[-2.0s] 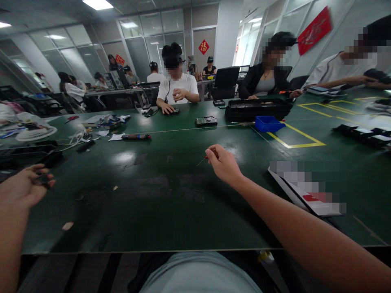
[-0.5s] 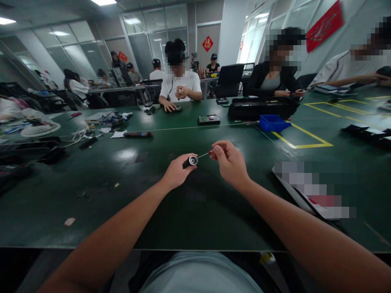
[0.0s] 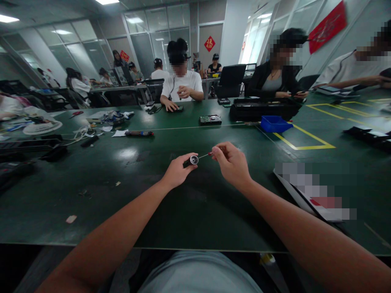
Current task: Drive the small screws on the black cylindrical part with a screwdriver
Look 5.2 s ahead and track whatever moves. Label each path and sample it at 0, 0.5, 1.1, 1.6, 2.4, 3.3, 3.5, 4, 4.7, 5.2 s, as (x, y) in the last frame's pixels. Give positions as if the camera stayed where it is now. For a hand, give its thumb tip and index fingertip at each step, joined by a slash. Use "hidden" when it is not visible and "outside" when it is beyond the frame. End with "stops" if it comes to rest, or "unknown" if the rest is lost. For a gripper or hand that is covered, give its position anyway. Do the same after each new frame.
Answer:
right hand: (214, 148)/(212, 152) (211, 154)/(210, 154) (217, 145)/(213, 149) (221, 142)/(217, 147) (216, 147)/(213, 150) (211, 151)/(208, 154) (214, 152)/(208, 147) (214, 148)/(211, 152) (219, 143)/(217, 147) (212, 150)/(213, 153)

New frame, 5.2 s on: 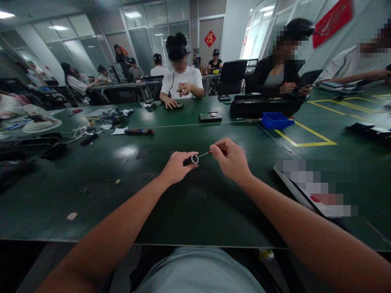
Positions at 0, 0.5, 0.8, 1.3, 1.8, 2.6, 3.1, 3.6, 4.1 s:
right hand: (211, 147)/(213, 151) (213, 148)/(208, 143) (213, 146)/(208, 145) (218, 138)/(216, 147) (217, 141)/(215, 145) (213, 147)/(209, 149) (212, 145)/(210, 148) (220, 140)/(219, 145) (216, 143)/(214, 147)

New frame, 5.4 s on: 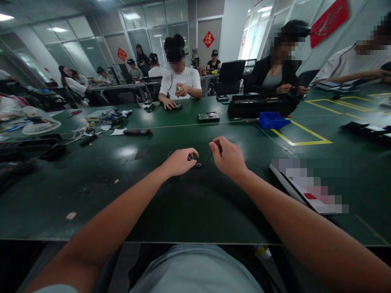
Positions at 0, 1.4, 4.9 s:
black cylindrical part with silver rim: (191, 157) (139, 155) hidden
left hand: (196, 161)/(198, 158) (148, 148)/(148, 147) unknown

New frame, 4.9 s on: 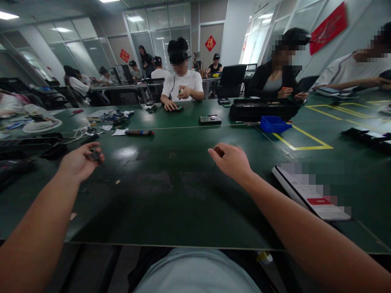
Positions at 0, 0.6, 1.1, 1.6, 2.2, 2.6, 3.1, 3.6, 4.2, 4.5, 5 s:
black cylindrical part with silver rim: hidden (176, 155) (194, 164) (187, 160) stops
small red-handled screwdriver: (217, 155) (215, 157) (215, 158) (207, 155) (207, 154) (207, 154) (206, 156) (206, 156) (206, 156) (208, 153) (212, 152)
right hand: (210, 150)/(215, 156) (211, 149)/(217, 158) (210, 149)/(217, 161) (209, 150)/(207, 152) (209, 150)/(207, 151) (209, 150)/(207, 152) (206, 151)/(208, 155) (208, 153)/(206, 154) (210, 150)/(207, 150) (212, 146)/(209, 150) (216, 142)/(214, 148)

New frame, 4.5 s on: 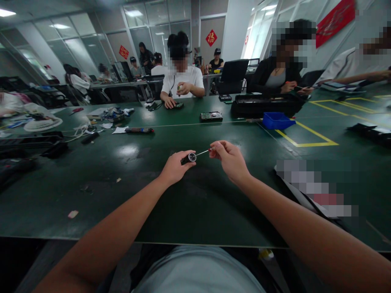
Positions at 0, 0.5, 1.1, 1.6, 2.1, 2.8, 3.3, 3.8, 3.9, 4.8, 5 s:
right hand: (214, 143)/(211, 147) (218, 139)/(216, 145) (213, 145)/(210, 148) (211, 150)/(208, 149) (212, 149)/(207, 147) (212, 147)/(208, 148) (212, 149)/(208, 149) (211, 149)/(210, 145) (211, 149)/(209, 148) (213, 145)/(210, 148) (216, 143)/(212, 147)

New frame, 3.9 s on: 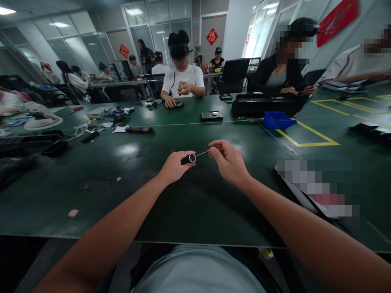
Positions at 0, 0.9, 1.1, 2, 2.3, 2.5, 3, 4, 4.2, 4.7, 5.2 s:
small red-handled screwdriver: (208, 151) (209, 151) (210, 149) (212, 150) (211, 150) (211, 151) (209, 153) (208, 155) (208, 152) (217, 148) (213, 149)
right hand: (212, 148)/(209, 147) (214, 144)/(210, 148) (216, 142)/(212, 146) (217, 142)/(214, 146) (216, 143)/(214, 146) (216, 143)/(214, 146) (209, 146)/(214, 154) (212, 149)/(207, 150) (211, 148)/(210, 146) (221, 138)/(220, 144) (217, 142)/(215, 145)

